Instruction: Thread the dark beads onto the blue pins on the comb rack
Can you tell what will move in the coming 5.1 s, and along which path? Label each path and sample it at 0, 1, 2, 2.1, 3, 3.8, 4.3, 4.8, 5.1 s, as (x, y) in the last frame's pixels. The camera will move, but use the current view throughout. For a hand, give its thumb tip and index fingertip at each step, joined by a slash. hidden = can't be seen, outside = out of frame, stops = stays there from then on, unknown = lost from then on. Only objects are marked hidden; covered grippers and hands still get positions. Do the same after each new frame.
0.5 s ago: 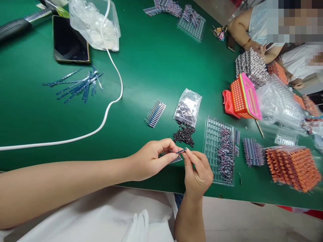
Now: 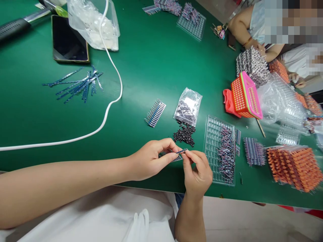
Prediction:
left hand: (178, 154)/(177, 157) (179, 155)/(177, 158) (176, 160)/(178, 163) (176, 160)/(178, 163) (176, 163)/(179, 166) (179, 155)/(175, 157) (179, 150)/(174, 153) (181, 153)/(178, 154) (181, 154)/(178, 155)
right hand: (186, 156)/(185, 152) (186, 156)/(186, 154) (187, 159)/(187, 155) (187, 159)/(187, 155) (187, 159)/(188, 156) (187, 159)/(187, 157) stops

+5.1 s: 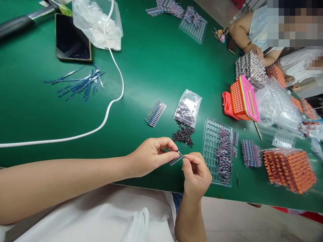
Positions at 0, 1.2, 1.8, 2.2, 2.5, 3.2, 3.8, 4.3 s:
comb rack of blue pins: (174, 158) (169, 165) (167, 165) (167, 166) (166, 166) (167, 167) (165, 168) (165, 169)
small dark bead: (184, 157) (182, 159) (181, 158) (181, 158) (181, 158) (181, 158) (179, 161) hidden
left hand: (181, 154)/(177, 155) (180, 157)/(178, 157) (178, 157)/(172, 158) (177, 157)/(172, 158) (178, 156)/(172, 158) (178, 158)/(172, 159) (176, 160)/(172, 162) (175, 162)/(170, 165)
right hand: (185, 159)/(184, 159) (183, 160)/(183, 160) (182, 159)/(181, 160) (182, 158)/(181, 159) (182, 158)/(181, 159) (182, 159)/(181, 160) (180, 161)/(179, 161) (177, 163)/(176, 162)

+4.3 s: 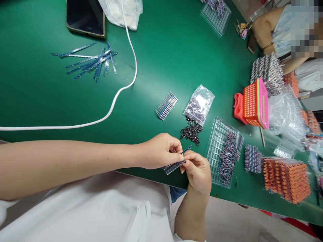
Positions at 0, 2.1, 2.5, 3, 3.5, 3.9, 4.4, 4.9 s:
comb rack of blue pins: (173, 165) hidden hidden hidden (184, 157) (182, 154) stops

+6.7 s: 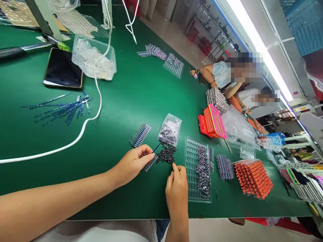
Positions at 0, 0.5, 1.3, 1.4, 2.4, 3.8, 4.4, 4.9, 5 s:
comb rack of blue pins: (148, 161) (149, 162) (151, 162) (151, 162) (151, 162) (155, 172) stops
left hand: (157, 153)/(152, 159) (157, 154)/(153, 160) (158, 156)/(153, 159) (157, 156)/(153, 159) (158, 155)/(153, 159) (161, 169)/(159, 171) (162, 169)/(159, 171) (159, 172)/(160, 174) (158, 172)/(160, 174)
right hand: (174, 173)/(171, 163) (172, 176)/(170, 168) (172, 176)/(169, 167) (172, 176)/(169, 167) (172, 177)/(168, 168) (167, 172)/(165, 169) stops

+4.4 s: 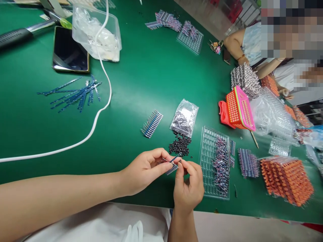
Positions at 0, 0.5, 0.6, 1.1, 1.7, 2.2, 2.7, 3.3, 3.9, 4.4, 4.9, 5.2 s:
comb rack of blue pins: (169, 166) (167, 165) (167, 166) (169, 165) (168, 167) (167, 167) (166, 168) (165, 170) (164, 172) (163, 173) (162, 175) (162, 176)
small dark bead: (180, 161) (180, 161) (180, 162) (180, 165) (179, 166) (178, 166) (179, 166) (178, 166) (177, 167) (175, 171) (173, 173) (173, 174)
left hand: (175, 166)/(172, 166) (171, 167)/(174, 169) (171, 168)/(174, 170) (174, 162)/(171, 164) (175, 164)/(173, 164) (174, 164)/(172, 164) (174, 165)/(172, 165) (173, 166)/(171, 166) (173, 167)/(171, 169) (172, 167)/(169, 172) (171, 170)/(169, 175) (171, 171)/(168, 177)
right hand: (181, 166)/(181, 162) (180, 166)/(180, 163) (180, 166)/(180, 163) (181, 167)/(179, 168) (181, 168)/(180, 168) (180, 168)/(180, 169) (179, 167)/(179, 167) (179, 167)/(178, 168) (178, 168)/(177, 169) (175, 171)/(174, 171) (174, 172)/(173, 173) (172, 174)/(173, 174)

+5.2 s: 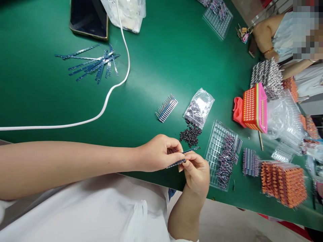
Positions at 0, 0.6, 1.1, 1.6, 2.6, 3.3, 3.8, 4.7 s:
comb rack of blue pins: (175, 160) (175, 160) (182, 155) (179, 157) (179, 146) (177, 146) (182, 154) (184, 156)
left hand: (185, 157)/(181, 162) (184, 156)/(180, 161) (187, 154)/(184, 154) (189, 156)/(181, 159) (188, 143)/(182, 144) (187, 144)/(182, 145) (188, 157)/(188, 158) (190, 158)/(186, 157)
right hand: (184, 160)/(184, 160) (184, 159)/(184, 158) (190, 155)/(188, 155) (211, 164)/(206, 163) (206, 158)/(204, 151) (202, 151)/(198, 149) (193, 159)/(190, 161) (193, 155)/(195, 152)

